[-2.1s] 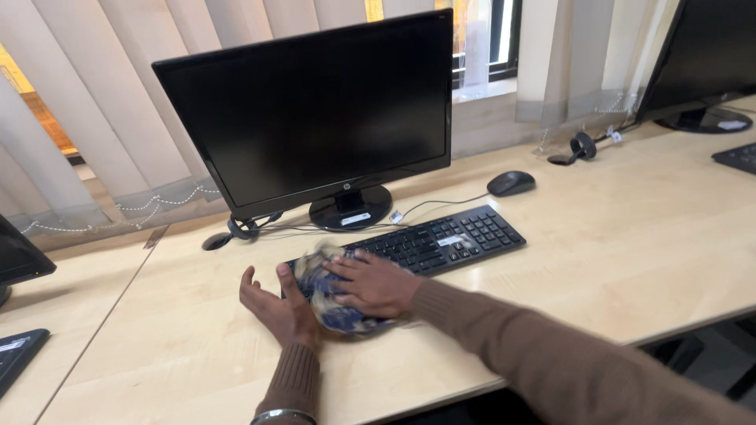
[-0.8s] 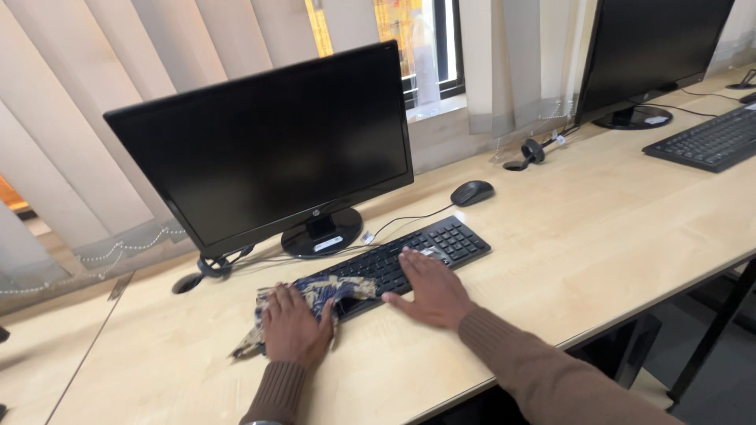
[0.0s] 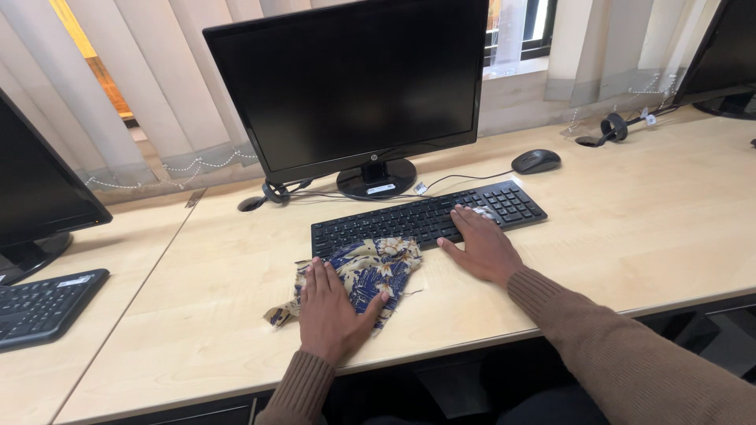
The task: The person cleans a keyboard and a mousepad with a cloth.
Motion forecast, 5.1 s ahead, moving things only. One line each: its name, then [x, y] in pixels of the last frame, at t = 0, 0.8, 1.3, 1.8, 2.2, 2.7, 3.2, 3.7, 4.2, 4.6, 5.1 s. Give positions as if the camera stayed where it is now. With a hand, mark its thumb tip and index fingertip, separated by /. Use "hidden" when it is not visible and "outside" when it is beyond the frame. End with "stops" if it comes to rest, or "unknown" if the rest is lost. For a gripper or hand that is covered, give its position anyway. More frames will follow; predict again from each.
blue and beige patterned cloth: [352, 280] [352, 269] [352, 284] [339, 277] [350, 282] [351, 282] [350, 277] [355, 255] [367, 259] [356, 240] [355, 243]
left hand: [385, 290]/[324, 261] [391, 274]/[328, 241] [385, 287]/[327, 258] [332, 267]/[324, 262] [346, 269]/[329, 269] [356, 272]/[329, 254] [380, 273]/[329, 249] [389, 250]/[344, 224] [398, 259]/[359, 226] [393, 240]/[346, 214] [393, 244]/[343, 218]
right hand: [442, 241]/[456, 210] [447, 246]/[450, 218] [444, 246]/[451, 219] [445, 244]/[452, 219] [442, 242]/[447, 216] stops

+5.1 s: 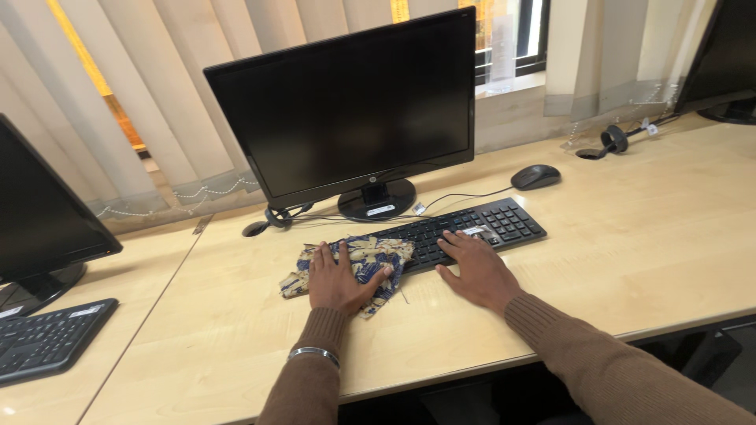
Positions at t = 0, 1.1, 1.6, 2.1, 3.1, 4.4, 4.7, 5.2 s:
left hand: [390, 271]/[340, 243] [395, 270]/[353, 239] [393, 273]/[332, 252] [380, 263]/[321, 246] [393, 269]/[330, 240] [386, 265]/[331, 246] [386, 262]/[334, 248] [383, 260]/[341, 260]

